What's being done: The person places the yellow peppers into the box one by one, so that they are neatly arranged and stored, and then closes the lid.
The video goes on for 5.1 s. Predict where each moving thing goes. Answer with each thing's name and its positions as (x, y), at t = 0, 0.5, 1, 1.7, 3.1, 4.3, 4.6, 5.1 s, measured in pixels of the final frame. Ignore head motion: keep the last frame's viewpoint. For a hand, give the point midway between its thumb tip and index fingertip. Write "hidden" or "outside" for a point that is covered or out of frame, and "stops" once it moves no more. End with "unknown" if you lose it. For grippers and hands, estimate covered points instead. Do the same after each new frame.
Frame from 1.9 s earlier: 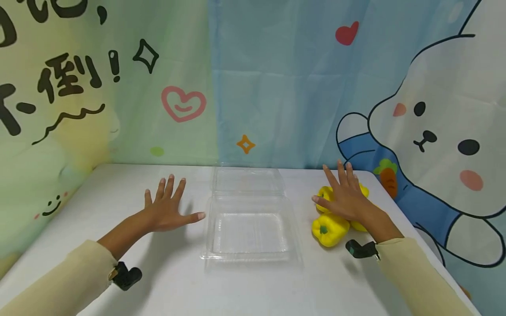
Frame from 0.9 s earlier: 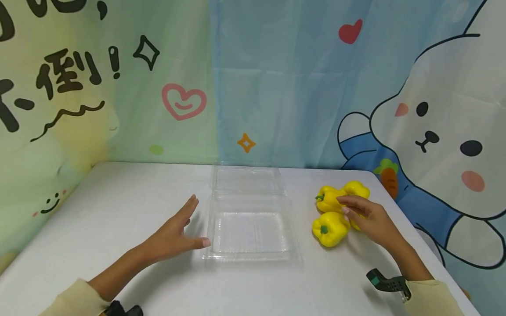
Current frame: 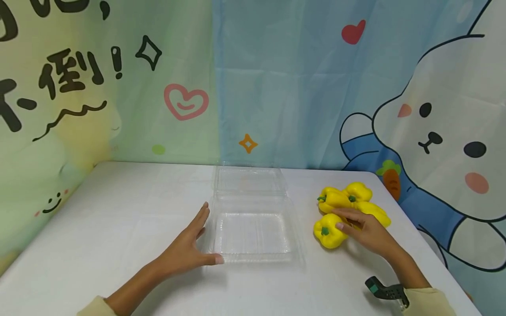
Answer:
yellow bell pepper: (331, 231) (331, 228) (330, 228) (328, 225) (314, 217) (269, 228) (256, 231) (247, 231)
left hand: (222, 229) (227, 230) (230, 227) stops
right hand: (337, 216) (338, 219) (337, 219) (336, 215) (323, 209) (277, 219) (264, 222) (254, 222)

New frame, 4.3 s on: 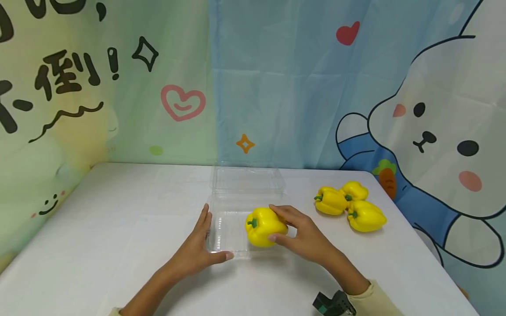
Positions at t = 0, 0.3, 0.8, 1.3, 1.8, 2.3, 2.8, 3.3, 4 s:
yellow bell pepper: (266, 227) (253, 230) (244, 231) (234, 232) (233, 234) stops
right hand: (273, 218) (261, 221) (251, 221) (241, 223) (241, 226) (241, 228) (241, 228) (242, 227) (250, 219)

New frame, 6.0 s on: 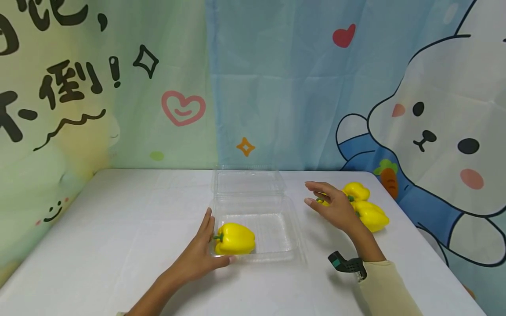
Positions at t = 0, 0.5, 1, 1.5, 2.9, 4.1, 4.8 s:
yellow bell pepper: (325, 201) (325, 201) (330, 202) (331, 201) (323, 205) (319, 199) (313, 198)
right hand: (310, 190) (325, 185) (331, 186) (333, 188) (326, 198) (324, 193) unknown

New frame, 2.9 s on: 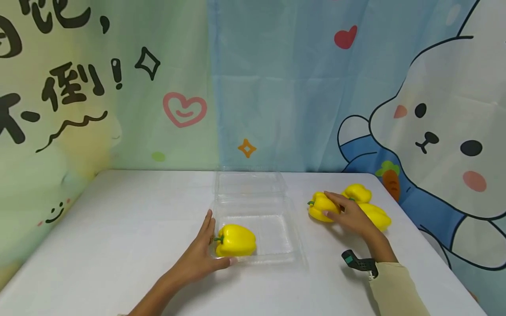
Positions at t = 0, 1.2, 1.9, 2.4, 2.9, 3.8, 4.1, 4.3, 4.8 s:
yellow bell pepper: (324, 207) (320, 201) (314, 200) (309, 199) (299, 198) (270, 194) (262, 196) (257, 196) (246, 201)

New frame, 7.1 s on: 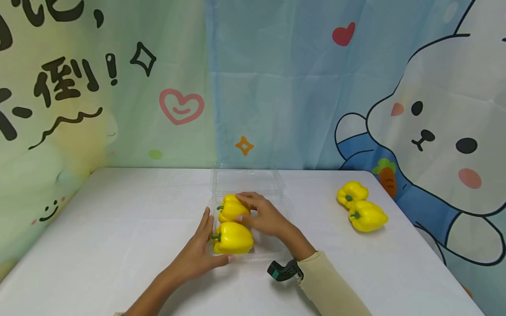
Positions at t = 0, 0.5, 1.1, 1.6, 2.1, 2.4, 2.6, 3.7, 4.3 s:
right hand: (243, 204) (243, 205) (243, 206) (243, 206) (242, 207) (242, 206) (243, 206) (261, 199) (275, 198)

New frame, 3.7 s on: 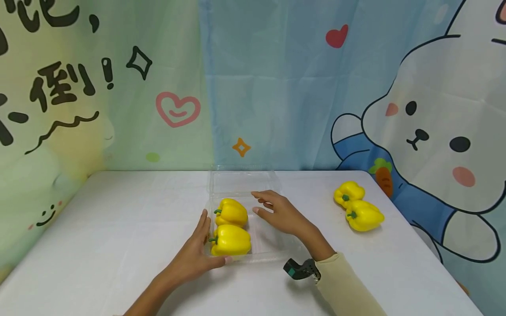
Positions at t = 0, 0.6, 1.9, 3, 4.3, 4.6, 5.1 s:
yellow bell pepper: (364, 216) (364, 216) (364, 216) (361, 216) (358, 214) (353, 209) (341, 207)
right hand: (258, 200) (272, 199) (339, 198) (364, 206) (364, 207) (360, 203) (349, 201)

